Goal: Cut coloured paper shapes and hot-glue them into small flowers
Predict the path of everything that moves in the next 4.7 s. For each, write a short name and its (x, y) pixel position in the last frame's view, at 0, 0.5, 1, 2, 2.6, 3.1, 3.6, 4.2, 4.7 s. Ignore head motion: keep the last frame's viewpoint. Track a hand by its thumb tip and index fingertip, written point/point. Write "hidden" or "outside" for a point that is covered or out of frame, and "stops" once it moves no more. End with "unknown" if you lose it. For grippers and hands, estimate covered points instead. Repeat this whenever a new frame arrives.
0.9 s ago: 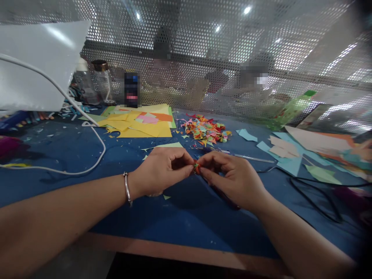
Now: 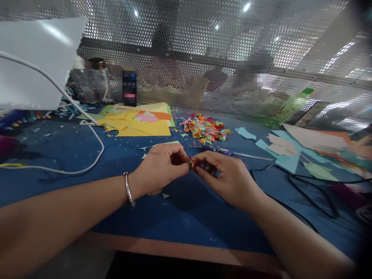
small orange paper flower: (192, 164) (192, 164) (190, 164) (180, 143) (178, 141) (182, 142) (184, 144) (184, 145) (184, 147)
dark blue hot glue gun: (223, 151) hidden hidden (221, 152) (236, 132) (252, 120) (241, 134) (236, 142) (232, 145)
left hand: (189, 167)/(187, 168) (188, 166)/(186, 167) (185, 167)/(183, 169) (180, 145)/(175, 145) (179, 144)/(174, 141) (181, 146)/(177, 143) (179, 147)/(179, 147) stops
right hand: (197, 167)/(191, 168) (198, 163)/(192, 164) (196, 166)/(188, 167) (224, 162)/(230, 161) (237, 139)/(239, 144) (247, 132)/(243, 134) (228, 152)/(229, 156) (221, 156)/(225, 163) (219, 157)/(219, 159)

